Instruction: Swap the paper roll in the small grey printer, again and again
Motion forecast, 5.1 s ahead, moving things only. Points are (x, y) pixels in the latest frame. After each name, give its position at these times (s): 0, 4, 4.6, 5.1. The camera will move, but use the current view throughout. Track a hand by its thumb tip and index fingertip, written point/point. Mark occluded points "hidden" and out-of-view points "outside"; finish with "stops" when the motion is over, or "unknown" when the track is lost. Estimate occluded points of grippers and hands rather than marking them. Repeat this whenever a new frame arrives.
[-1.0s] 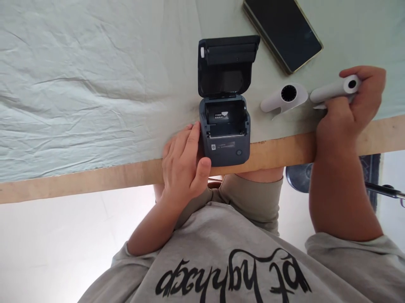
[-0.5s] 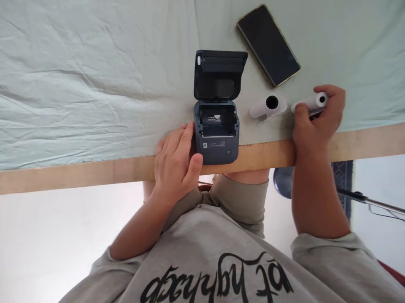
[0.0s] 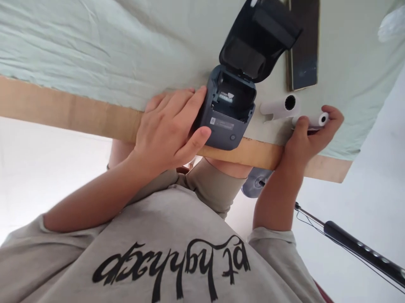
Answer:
left hand: (213, 132)/(208, 92) (222, 138)/(214, 95) (213, 134)/(210, 91) (211, 133)/(206, 103)
right hand: (301, 124)/(319, 110) (301, 125)/(323, 112) (301, 125)/(324, 112) (305, 125)/(328, 112)

